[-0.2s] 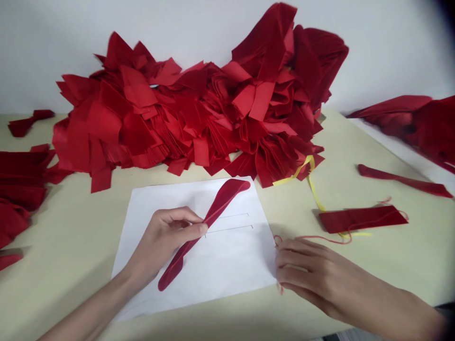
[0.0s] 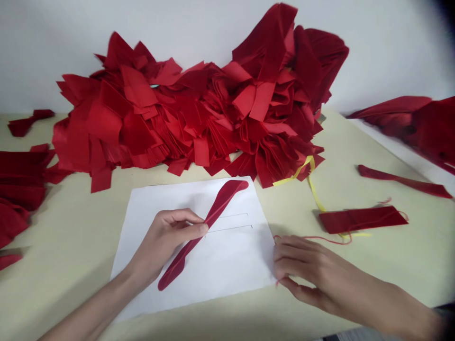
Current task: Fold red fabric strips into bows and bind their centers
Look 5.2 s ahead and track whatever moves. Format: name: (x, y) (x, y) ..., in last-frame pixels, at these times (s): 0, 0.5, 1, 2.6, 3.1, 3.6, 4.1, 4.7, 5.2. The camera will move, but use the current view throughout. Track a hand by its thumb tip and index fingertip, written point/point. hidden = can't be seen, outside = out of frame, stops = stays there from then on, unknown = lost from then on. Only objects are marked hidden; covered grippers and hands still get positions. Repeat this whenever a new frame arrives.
red fabric strip: (205, 226) (212, 234) (214, 234) (201, 243) (199, 245) (178, 199) (216, 215) (207, 211) (195, 213)
thin red string: (313, 237) (310, 239) (308, 234) (290, 201) stops
left hand: (209, 226)/(206, 233) (214, 230)/(213, 231) (214, 234)/(217, 239) (172, 248)/(174, 233) unknown
right hand: (283, 275)/(284, 288) (213, 240)/(211, 244) (214, 241)/(214, 243) (281, 181)/(255, 164) (215, 273)/(212, 276) (246, 184)/(251, 184) (285, 207)/(262, 225) (273, 177)/(268, 181) (233, 206)/(229, 202)

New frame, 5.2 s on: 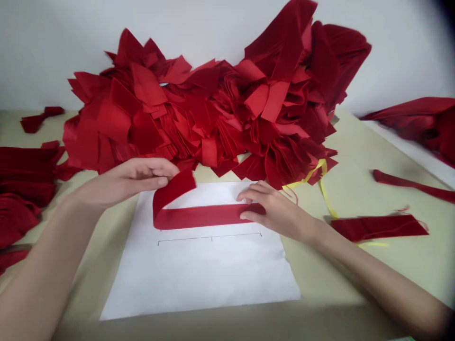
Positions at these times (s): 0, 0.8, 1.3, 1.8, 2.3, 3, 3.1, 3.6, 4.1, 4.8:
red fabric strip: (203, 216) (206, 215) (215, 213) (216, 213) (216, 213) (215, 214) (215, 214) (215, 214) (215, 214) (222, 214)
left hand: (172, 180)/(180, 179) (135, 203)/(138, 217) (185, 199)/(188, 201) (180, 210)/(184, 207) (176, 213)/(175, 210) (176, 211)/(177, 206) (177, 210)/(177, 204) (173, 208)/(181, 209) (188, 216)/(192, 223) (188, 214)/(188, 222)
right hand: (242, 210)/(237, 205) (260, 202)/(258, 205) (242, 200)/(239, 203) (216, 207)/(218, 213) (217, 208)/(221, 212) (219, 211)/(221, 209) (219, 211)/(221, 208) (220, 209)/(221, 209) (220, 210)/(222, 209) (256, 191)/(256, 191)

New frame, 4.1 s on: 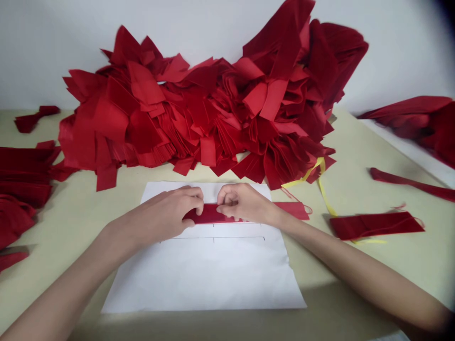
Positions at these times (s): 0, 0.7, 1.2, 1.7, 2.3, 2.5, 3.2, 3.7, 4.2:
red fabric strip: (215, 213) (222, 213) (224, 214) (221, 214) (213, 216) (211, 216) (215, 215) stops
left hand: (188, 216)/(192, 222) (188, 214)/(188, 222) (188, 214)/(188, 220) (187, 214)/(187, 221) (185, 215)/(190, 222) (187, 216)/(190, 221) (212, 213)/(198, 218) (213, 214)/(197, 217) (213, 214)/(213, 213)
right hand: (220, 209)/(222, 208) (255, 189)/(255, 190) unknown

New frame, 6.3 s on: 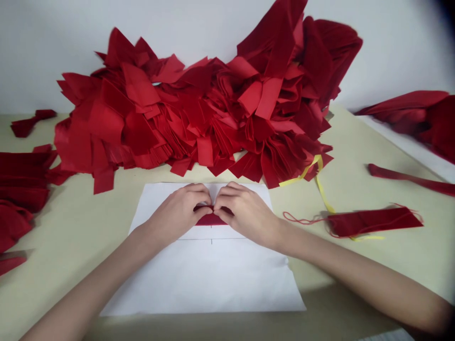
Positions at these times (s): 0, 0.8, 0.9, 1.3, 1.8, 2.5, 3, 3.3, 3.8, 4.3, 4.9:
red fabric strip: (212, 218) (213, 218) (213, 217) (214, 217) (208, 199) (211, 195) (221, 212) (215, 212) stops
left hand: (209, 205)/(213, 212) (207, 204)/(210, 212) (207, 204)/(211, 214) (209, 207)/(211, 217) (193, 203)/(202, 208) (194, 202)/(196, 210) (202, 217)/(207, 228) (209, 215)/(212, 224) (208, 211)/(213, 217) (206, 207)/(211, 214) (206, 206)/(209, 214)
right hand: (219, 207)/(219, 215) (219, 208)/(217, 209) (220, 208)/(218, 211) (221, 209)/(218, 209) (222, 203)/(217, 201) (241, 191)/(235, 194) (234, 230)/(231, 215) (220, 217)/(220, 219) (219, 210)/(218, 213) (221, 207)/(218, 212) (220, 205)/(219, 210)

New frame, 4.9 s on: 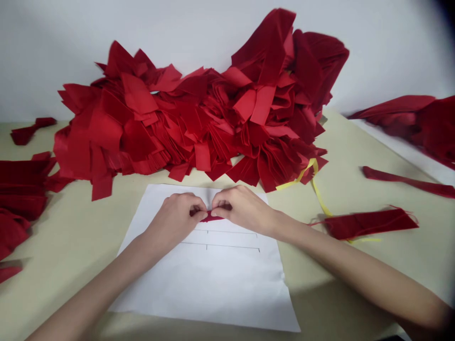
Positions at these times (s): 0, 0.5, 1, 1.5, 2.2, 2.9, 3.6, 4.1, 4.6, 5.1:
red fabric strip: (210, 216) (210, 216) (210, 215) (210, 216) (209, 216) (209, 215) (207, 215) (207, 215) (205, 226) (207, 225)
left hand: (203, 211)/(206, 219) (203, 210)/(206, 219) (202, 209)/(204, 221) (204, 210)/(206, 218) (204, 209)/(208, 217) (203, 216)/(202, 225) (204, 219)/(200, 228) (202, 214)/(202, 222) (198, 221)/(201, 230) (199, 222)/(194, 235)
right hand: (217, 210)/(216, 215) (216, 210)/(216, 214) (217, 210)/(215, 215) (217, 211)/(215, 214) (217, 210)/(217, 213) (219, 213)/(217, 218) (217, 217)/(221, 221) (214, 212)/(217, 217) (215, 220)/(210, 223) (220, 220)/(222, 228)

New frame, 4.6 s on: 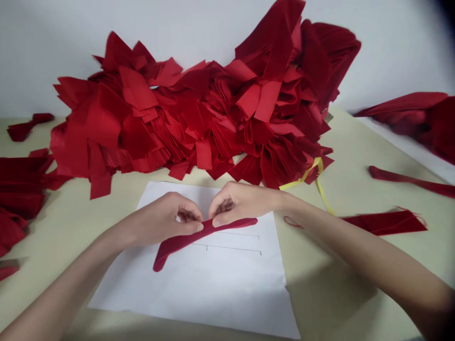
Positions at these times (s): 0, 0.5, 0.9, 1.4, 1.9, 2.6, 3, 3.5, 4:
left hand: (199, 222)/(202, 231) (200, 223)/(195, 236) (204, 222)/(200, 233) (201, 226)/(197, 241) (198, 238)/(201, 245) (204, 232)/(200, 246) (205, 232)/(201, 247) (201, 225)/(200, 239) (201, 224)/(195, 241)
right hand: (217, 221)/(212, 224) (221, 221)/(224, 228) (218, 220)/(220, 223) (222, 228)/(226, 231) (226, 229)/(220, 228) (220, 222)/(226, 228) (223, 223)/(225, 227) (219, 220)/(222, 223) (216, 222)/(219, 226)

